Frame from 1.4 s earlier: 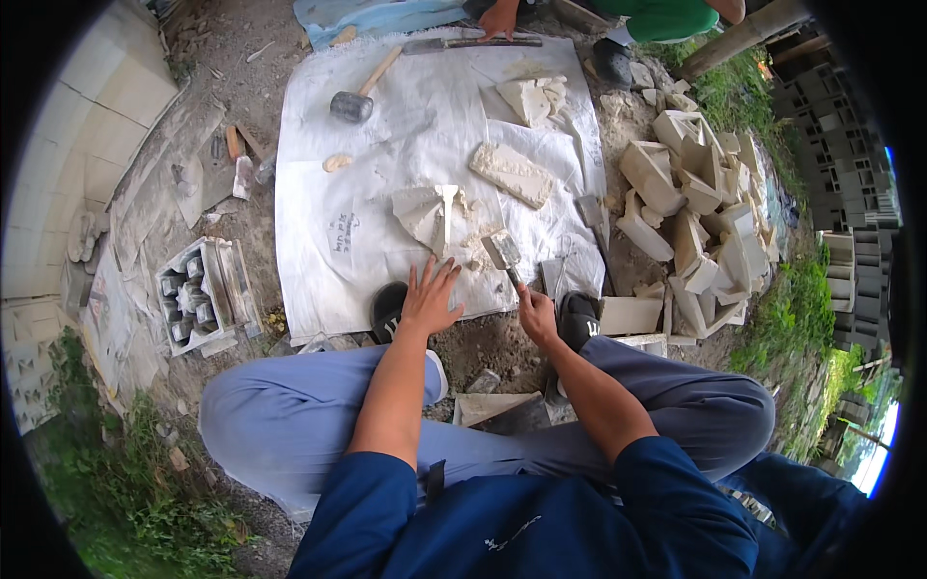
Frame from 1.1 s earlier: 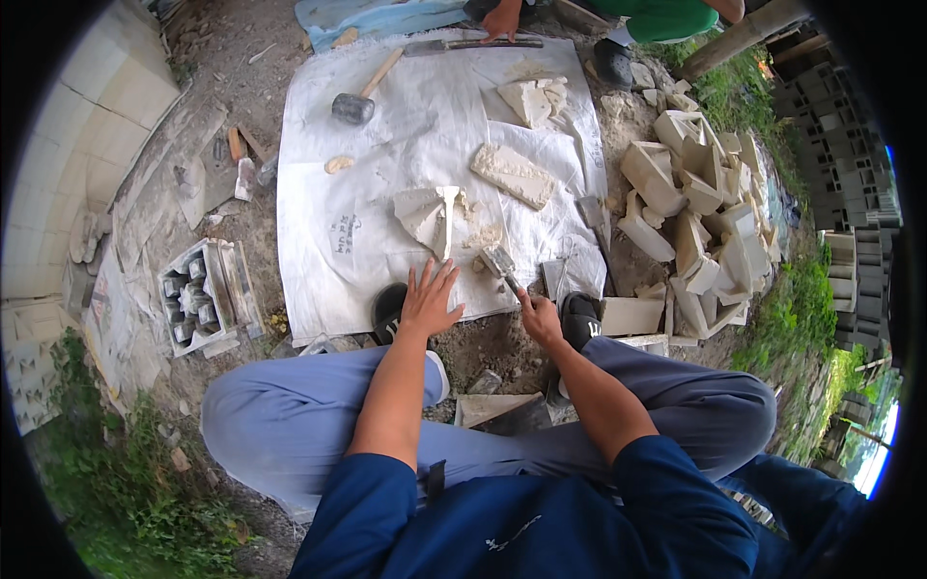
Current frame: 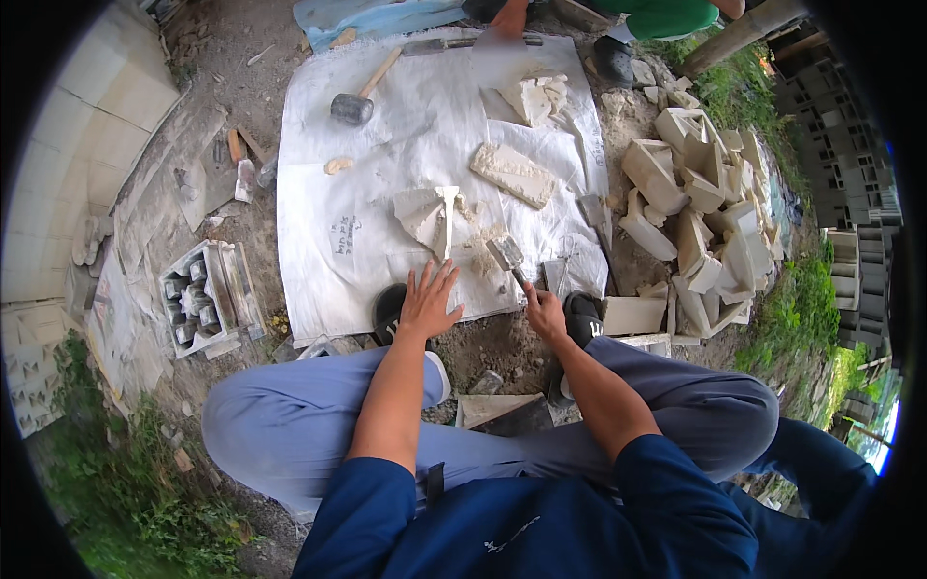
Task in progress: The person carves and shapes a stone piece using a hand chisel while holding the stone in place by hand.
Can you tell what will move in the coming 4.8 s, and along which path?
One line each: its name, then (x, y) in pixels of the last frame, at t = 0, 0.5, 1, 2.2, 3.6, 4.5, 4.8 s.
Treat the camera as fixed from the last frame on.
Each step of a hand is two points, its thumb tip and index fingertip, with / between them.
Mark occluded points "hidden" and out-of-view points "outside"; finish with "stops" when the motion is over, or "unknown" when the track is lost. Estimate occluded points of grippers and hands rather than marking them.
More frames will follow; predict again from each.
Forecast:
metal hammer with steel pipe handle: (516, 268) (516, 267) (501, 259) (504, 226) (518, 219) (506, 193) (487, 208)
angular cream stone piece with ridge: (432, 219) (432, 219) (432, 219) (432, 219) (449, 210) (458, 215) (458, 210)
right hand: (526, 283)/(532, 306) (525, 286)/(532, 308) (514, 271)/(526, 292) (514, 242)/(524, 268) (543, 226)/(543, 223) (540, 144)/(549, 193) (494, 166)/(502, 204)

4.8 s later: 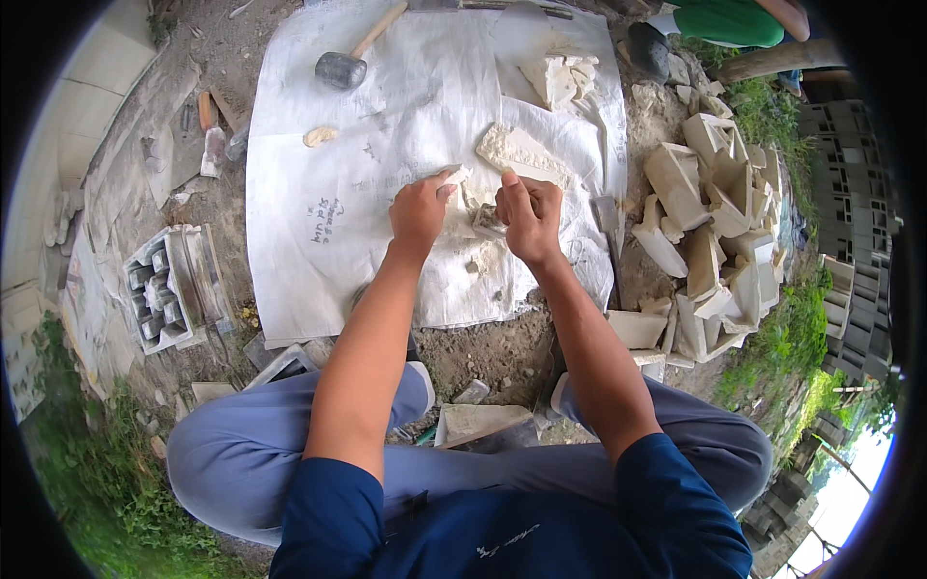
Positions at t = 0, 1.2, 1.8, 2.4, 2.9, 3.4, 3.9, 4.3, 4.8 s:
metal hammer with steel pipe handle: (495, 220) (522, 208) (523, 219) (525, 221) (532, 233) (551, 240) (552, 240) (537, 218) (510, 209)
angular cream stone piece with ridge: (455, 203) (453, 203) (450, 204) (448, 203) (458, 205) (445, 195) (391, 201) (373, 206) (373, 206)
left hand: (449, 190)/(445, 176) (447, 189)/(441, 178) (446, 190)/(439, 178) (444, 190)/(436, 178) (455, 200)/(450, 163) (451, 232)/(477, 211) (404, 241)/(424, 207) (459, 279)/(462, 233) (461, 281)/(474, 251)
right hand: (511, 169)/(515, 215) (587, 146)/(577, 201) (587, 175)/(574, 224) (594, 161)/(582, 221) (610, 193)/(596, 223) (617, 203)/(599, 237) (583, 198)/(578, 233) (608, 187)/(590, 232) (575, 167)/(561, 220)

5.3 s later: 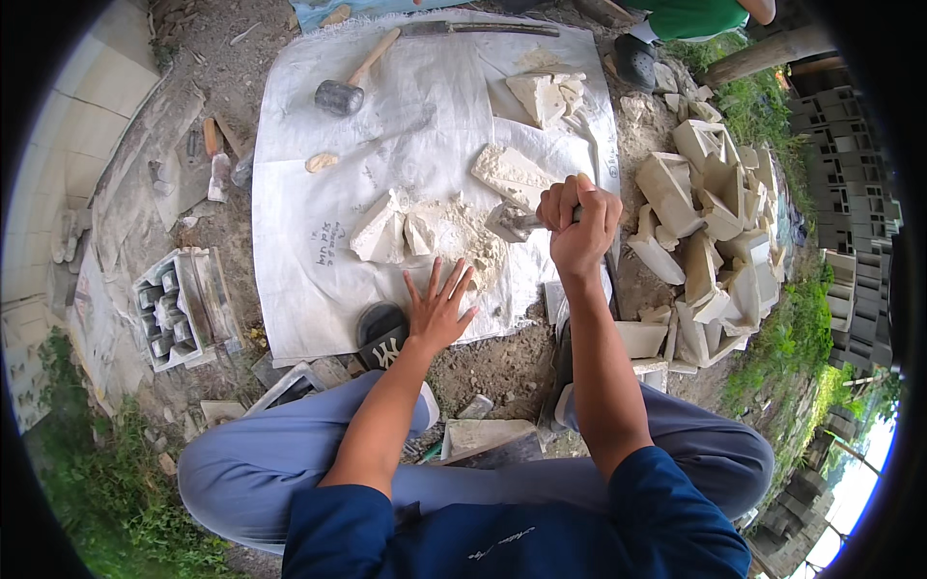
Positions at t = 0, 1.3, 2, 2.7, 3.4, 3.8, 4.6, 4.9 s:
metal hammer with steel pipe handle: (523, 221) (498, 225) (501, 210) (493, 220) (478, 216) (475, 220) (508, 257) (505, 264)
left hand: (475, 308)/(472, 268) (493, 325)/(470, 271) (484, 335)/(466, 268) stops
right hand: (581, 178)/(568, 225) (516, 174)/(518, 216) (544, 165)/(540, 221) (503, 185)/(510, 223) (484, 162)/(495, 206) (480, 176)/(489, 212) (554, 284)/(556, 283) (523, 300)/(530, 291)

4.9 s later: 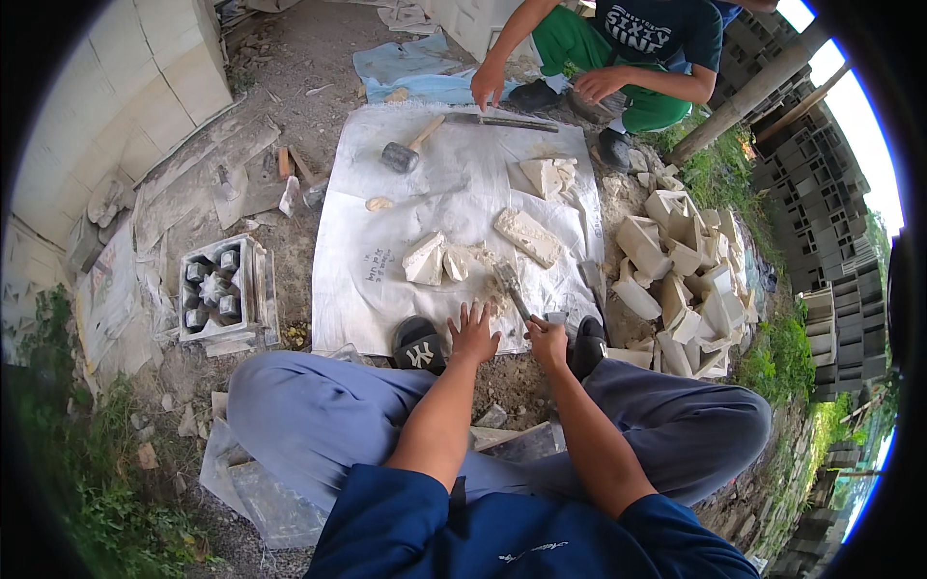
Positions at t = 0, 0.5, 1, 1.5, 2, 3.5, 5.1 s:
metal hammer with steel pipe handle: (514, 294) (506, 295) (503, 307) (505, 306) (498, 303) (521, 281) (502, 280)
left hand: (498, 335)/(484, 301) (496, 336)/(486, 308) (481, 328)/(478, 305) (462, 348)/(455, 315) (476, 355)/(467, 320) unknown
right hand: (529, 322)/(533, 318) (505, 324)/(507, 328) (507, 322)/(504, 342) (508, 318)/(505, 346) (504, 316)/(504, 345) (519, 295)/(515, 327) (512, 287)/(516, 319)

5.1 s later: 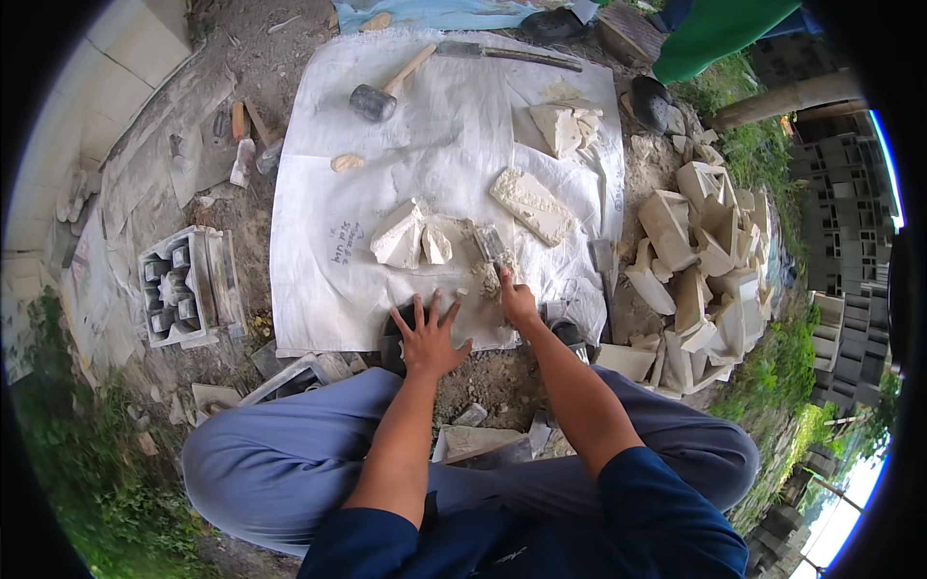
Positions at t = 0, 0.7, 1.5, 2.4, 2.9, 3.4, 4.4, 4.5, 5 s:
metal hammer with steel pipe handle: (495, 255) (502, 243) (492, 251) (485, 240) (501, 250) (494, 244) (479, 247) (475, 241) (491, 234)
right hand: (505, 267)/(508, 299) (504, 260)/(505, 296) (498, 265)/(504, 297) (496, 251)/(505, 286) (512, 264)/(519, 296) (527, 258)/(515, 241) (489, 203)/(493, 240) (490, 200)/(495, 239) (519, 201)/(518, 241)

